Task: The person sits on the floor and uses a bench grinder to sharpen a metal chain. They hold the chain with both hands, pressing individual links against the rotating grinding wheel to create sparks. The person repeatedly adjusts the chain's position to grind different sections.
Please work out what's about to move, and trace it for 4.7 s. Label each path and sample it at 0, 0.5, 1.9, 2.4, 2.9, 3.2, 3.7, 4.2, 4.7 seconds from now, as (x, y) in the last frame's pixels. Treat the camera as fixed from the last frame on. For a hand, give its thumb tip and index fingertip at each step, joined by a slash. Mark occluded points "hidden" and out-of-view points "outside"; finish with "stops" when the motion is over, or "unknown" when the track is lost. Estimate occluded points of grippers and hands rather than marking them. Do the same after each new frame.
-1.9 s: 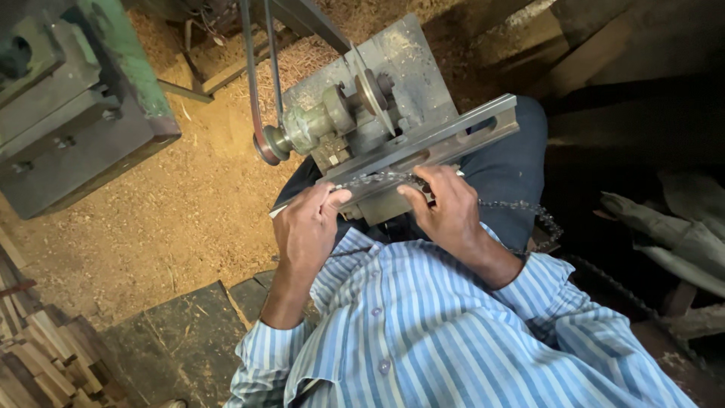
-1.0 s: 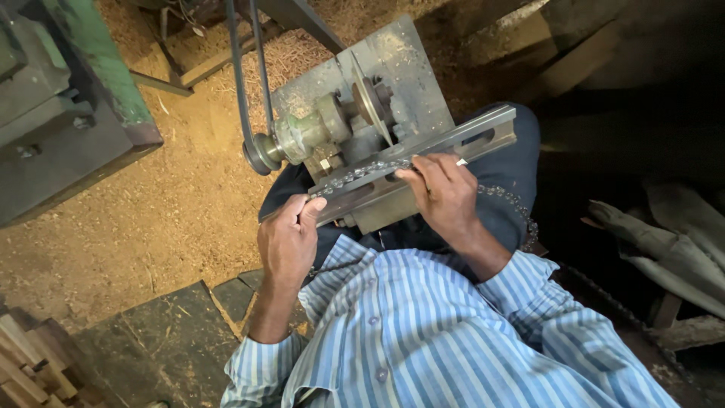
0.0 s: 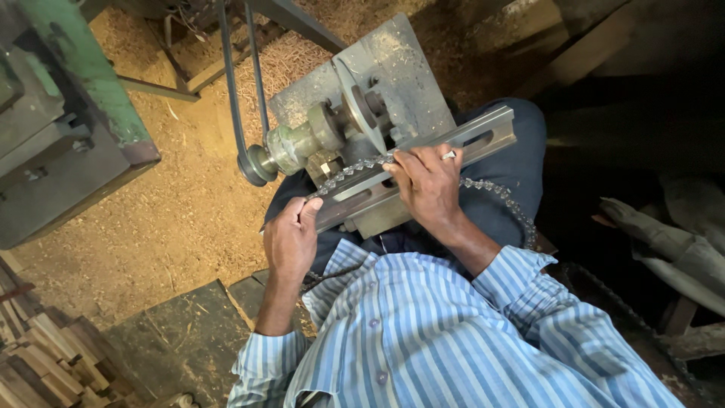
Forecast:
metal chainsaw chain: (366, 163) (366, 165) (367, 214) (357, 233) (383, 231) (385, 232) (377, 192) (378, 169) (376, 165)
left hand: (319, 200)/(309, 207) (321, 203)/(309, 216) (315, 235)/(309, 229) (325, 250)/(310, 218) (379, 245)/(375, 221) (378, 249)/(376, 224) (360, 204)/(353, 200) (363, 177)/(357, 181) (362, 177)/(354, 176)
right hand: (387, 167)/(395, 153) (386, 166)/(395, 152) (396, 216)/(407, 209) (383, 227)/(397, 227) (386, 227)/(393, 230) (386, 226)/(393, 229) (390, 196)/(400, 184) (392, 173)/(398, 163) (391, 169)/(396, 159)

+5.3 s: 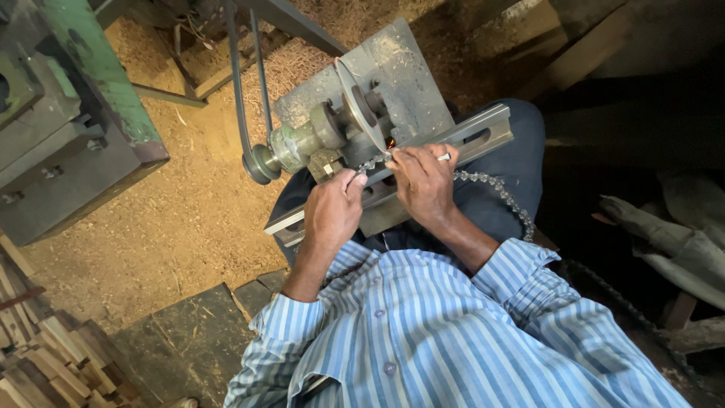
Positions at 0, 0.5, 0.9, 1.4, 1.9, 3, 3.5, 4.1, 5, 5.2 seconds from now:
metal chainsaw chain: (375, 160) (376, 160) (377, 161) (381, 175) (370, 219) (366, 191) (370, 185) (370, 169) stops
left hand: (363, 175)/(356, 184) (363, 177)/(356, 187) (365, 178)/(355, 187) (365, 192)/(357, 191) (354, 231)/(349, 214) (311, 210)/(310, 202) (339, 201)/(331, 191) (349, 177)/(345, 178) (349, 172)/(344, 175) (348, 171)/(343, 174)
right hand: (391, 163)/(394, 152) (391, 163)/(394, 151) (390, 163)/(394, 152) (396, 174)/(401, 163) (389, 216)/(393, 218) (399, 196)/(406, 185) (394, 183)/(401, 170) (391, 169)/(396, 159) stops

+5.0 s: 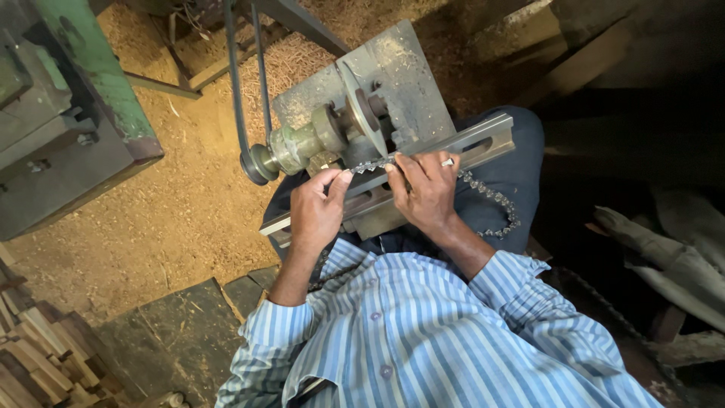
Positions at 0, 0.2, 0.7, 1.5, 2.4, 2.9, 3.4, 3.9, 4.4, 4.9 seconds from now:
metal chainsaw chain: (372, 165) (371, 164) (370, 162) (369, 161) (370, 213) (377, 208) (397, 203) (381, 183) (373, 185) (372, 174)
left hand: (349, 172)/(343, 174) (348, 171)/(343, 174) (348, 171)/(342, 172) (348, 172)/(341, 171) (346, 234)/(338, 215) (355, 216)/(358, 213) (387, 197)/(362, 220) (360, 191)/(351, 193) (344, 195)/(340, 199) (344, 188)/(340, 181)
right hand: (390, 166)/(395, 155) (389, 167)/(395, 155) (389, 166)/(394, 154) (387, 166)/(391, 153) (395, 207)/(404, 203) (391, 206)/(400, 201) (394, 204)/(403, 199) (395, 189)/(406, 173) (392, 188)/(405, 175) (394, 176)/(403, 169)

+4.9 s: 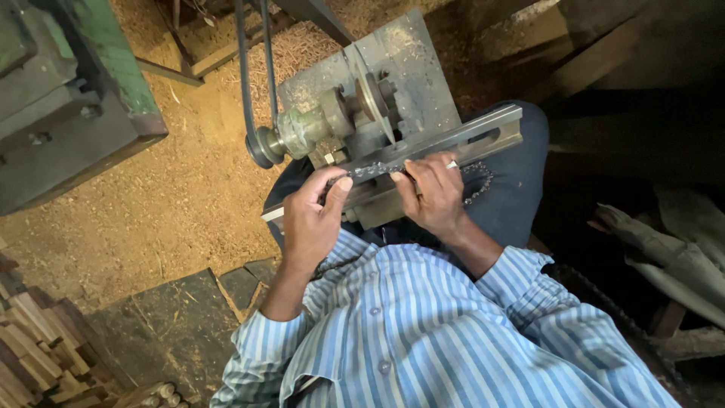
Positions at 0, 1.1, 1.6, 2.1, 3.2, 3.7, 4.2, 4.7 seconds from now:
metal chainsaw chain: (376, 169) (379, 152) (378, 153) (377, 154) (377, 184) (370, 203) (401, 204) (393, 185)
left hand: (348, 181)/(344, 175) (350, 164)/(342, 163) (349, 167)/(342, 168) (348, 169)/(341, 171) (343, 200)/(340, 193) (337, 218)/(336, 204) (390, 206)/(389, 207) (379, 194)/(376, 197)
right hand: (398, 172)/(407, 165) (395, 158)/(404, 151) (397, 158)/(403, 146) (396, 157)/(403, 146) (400, 185)/(416, 176) (391, 206)/(411, 203) (393, 205)/(404, 205) (393, 196)/(415, 178)

